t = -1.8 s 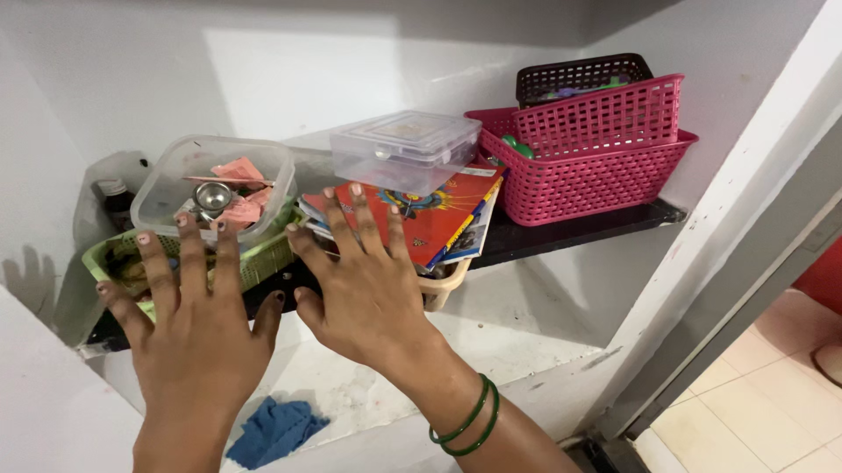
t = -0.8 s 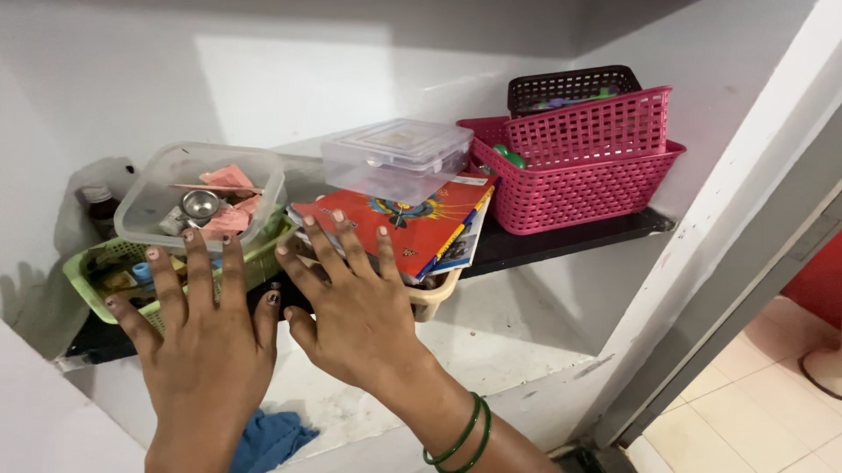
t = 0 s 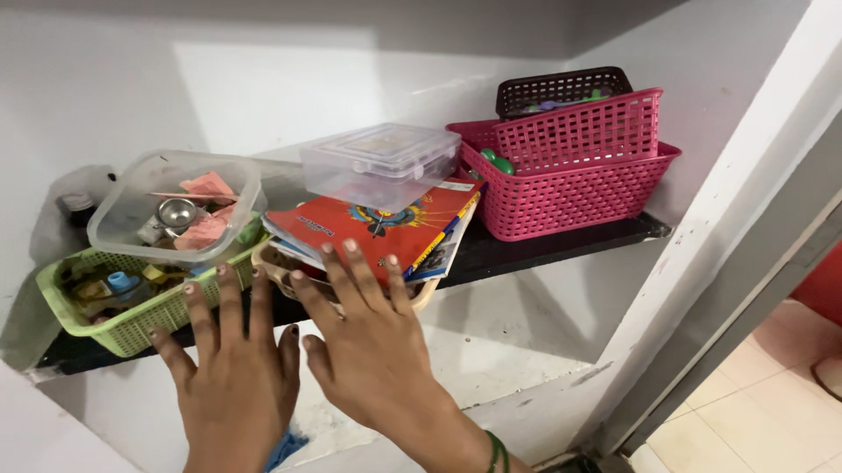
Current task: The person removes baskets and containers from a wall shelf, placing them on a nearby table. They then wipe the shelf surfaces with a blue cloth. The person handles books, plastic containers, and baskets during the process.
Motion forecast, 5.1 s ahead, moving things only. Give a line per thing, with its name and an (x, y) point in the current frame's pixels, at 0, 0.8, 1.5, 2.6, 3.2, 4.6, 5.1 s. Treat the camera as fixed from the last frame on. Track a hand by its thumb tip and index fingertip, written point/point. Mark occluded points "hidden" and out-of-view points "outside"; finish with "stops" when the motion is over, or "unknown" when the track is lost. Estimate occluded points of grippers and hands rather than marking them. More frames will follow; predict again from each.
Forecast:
clear plastic box with lid: (380, 162) (380, 162) (380, 162) (408, 181) (426, 265) outside outside
beige basket with books: (372, 240) (407, 233) (384, 231) (362, 277) (428, 238) stops
left hand: (293, 330)/(254, 272) (415, 310)/(389, 257) (410, 320)/(389, 264) (398, 336)/(356, 282) (280, 264)/(285, 234) outside unknown
right hand: (308, 343)/(300, 275) (424, 309)/(420, 281) (429, 309)/(431, 283) (474, 190)/(473, 160) (515, 315)/(513, 275) outside unknown

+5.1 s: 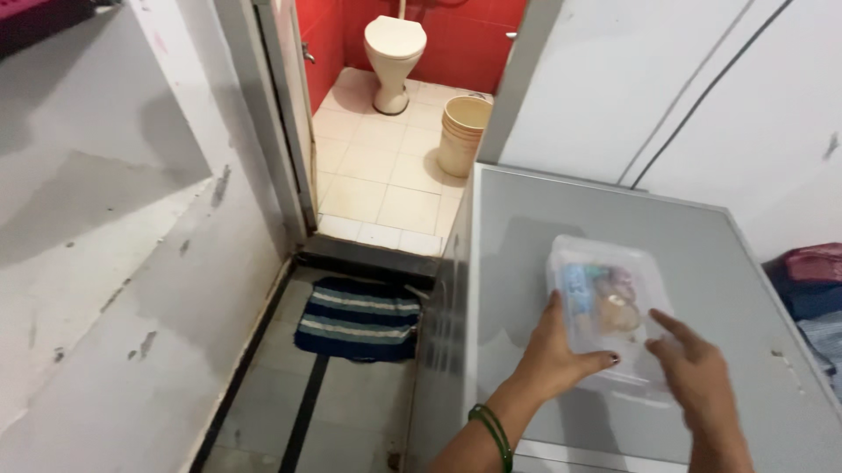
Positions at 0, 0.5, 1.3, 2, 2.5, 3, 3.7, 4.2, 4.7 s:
clear plastic box with lid: (610, 313) (579, 319) stops
beige basket with books: outside outside outside outside outside outside outside outside (68, 232)
left hand: (618, 363)/(552, 291) (598, 363)/(562, 289) (257, 358)/(223, 279) outside outside outside outside outside outside
right hand: (654, 345)/(658, 314) (608, 323)/(626, 285) (272, 293)/(276, 246) outside outside outside outside (69, 191)/(74, 204) (248, 227)/(247, 212)

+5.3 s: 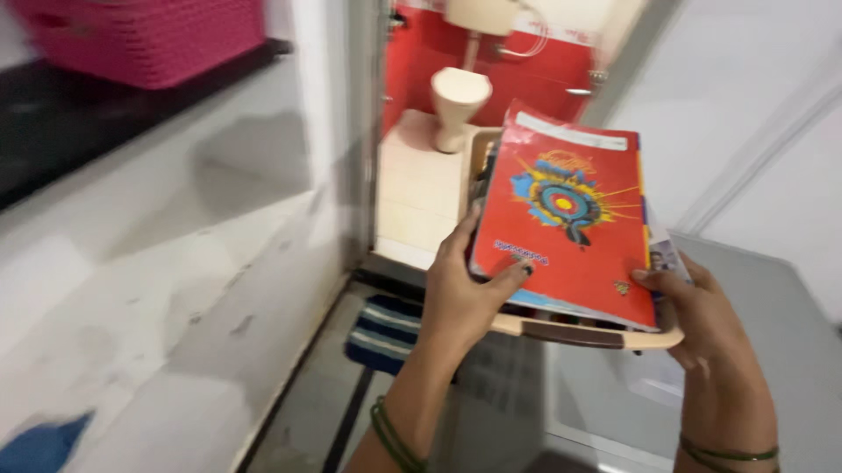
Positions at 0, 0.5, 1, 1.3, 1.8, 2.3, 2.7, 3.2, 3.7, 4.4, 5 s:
beige basket with books: (570, 230) (758, 295) outside outside outside outside outside outside hidden hidden hidden
left hand: (523, 268)/(476, 208) (709, 324)/(670, 268) outside/(809, 341) outside/(836, 367) (837, 415)/(793, 352) outside/(813, 363) (783, 373)/(782, 299) (548, 361)/(526, 272) (261, 412)/(195, 321) outside outside
right hand: (641, 272)/(631, 248) (824, 356)/(811, 323) outside outside outside outside (791, 354)/(820, 324) (553, 312)/(560, 262) (235, 356)/(231, 291) outside outside

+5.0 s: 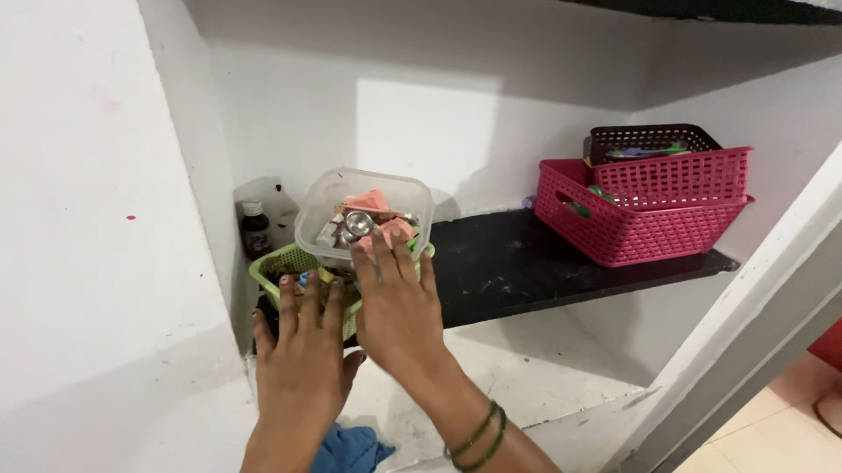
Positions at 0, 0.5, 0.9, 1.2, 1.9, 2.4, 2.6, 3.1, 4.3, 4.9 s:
green plastic basket: (322, 276) (322, 276) (322, 276) (322, 276) (363, 296) (387, 331) (441, 360) outside hidden hidden
clear open tub with pink packets: (364, 219) (348, 229) (358, 216) (346, 238) (354, 246) (384, 277) (438, 297) (757, 437) hidden hidden
left hand: (355, 357)/(336, 279) (360, 342)/(326, 267) (359, 328)/(323, 241) (359, 316)/(309, 228) (381, 311)/(283, 252) (427, 354)/(315, 299) (492, 396)/(367, 334) outside/(671, 436) unknown
right hand: (370, 307)/(363, 251) (368, 272)/(366, 263) (383, 257)/(381, 244) (390, 262)/(386, 245) (422, 216)/(439, 212) (459, 277)/(451, 271) (521, 305)/(521, 287) outside unknown

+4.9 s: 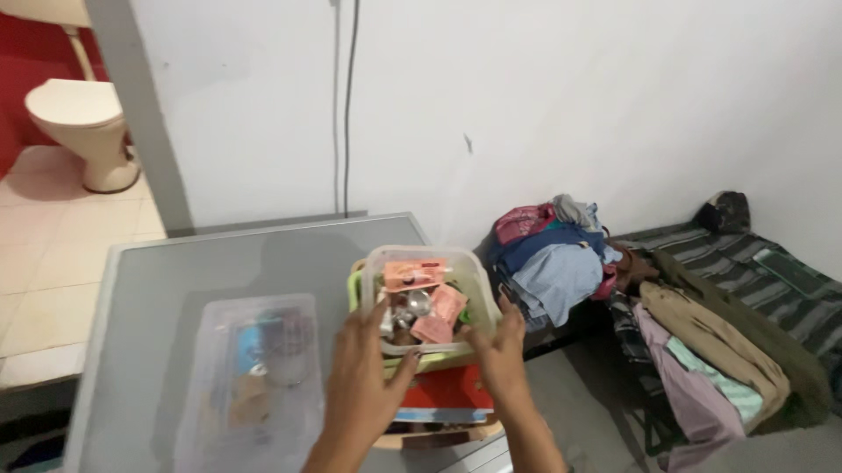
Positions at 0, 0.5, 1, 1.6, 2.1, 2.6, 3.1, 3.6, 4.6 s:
green plastic basket: (424, 352) (430, 369) (426, 328) stops
clear open tub with pink packets: (424, 302) (421, 303) (425, 284) stops
left hand: (415, 351)/(377, 295) (403, 338)/(367, 266) (392, 304)/(377, 266) (402, 298)/(374, 260) (311, 387)/(248, 325) outside unknown
right hand: (466, 325)/(499, 295) (443, 296)/(450, 255) (408, 311)/(391, 282) (421, 285)/(400, 236) (292, 341)/(268, 301) outside unknown

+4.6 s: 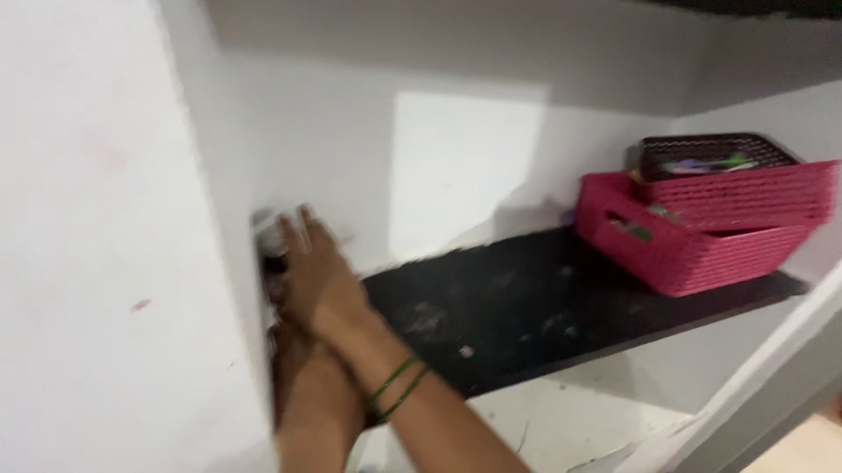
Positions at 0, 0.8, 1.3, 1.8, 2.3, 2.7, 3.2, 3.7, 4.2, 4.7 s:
small dark bottle with white cap: (272, 263) (311, 283) (470, 346) outside hidden hidden hidden hidden hidden hidden
left hand: (356, 353)/(314, 312) (366, 335)/(302, 302) (471, 359)/(441, 324) outside unknown
right hand: (281, 288)/(292, 218) (313, 281)/(319, 248) (471, 346)/(486, 297) outside unknown

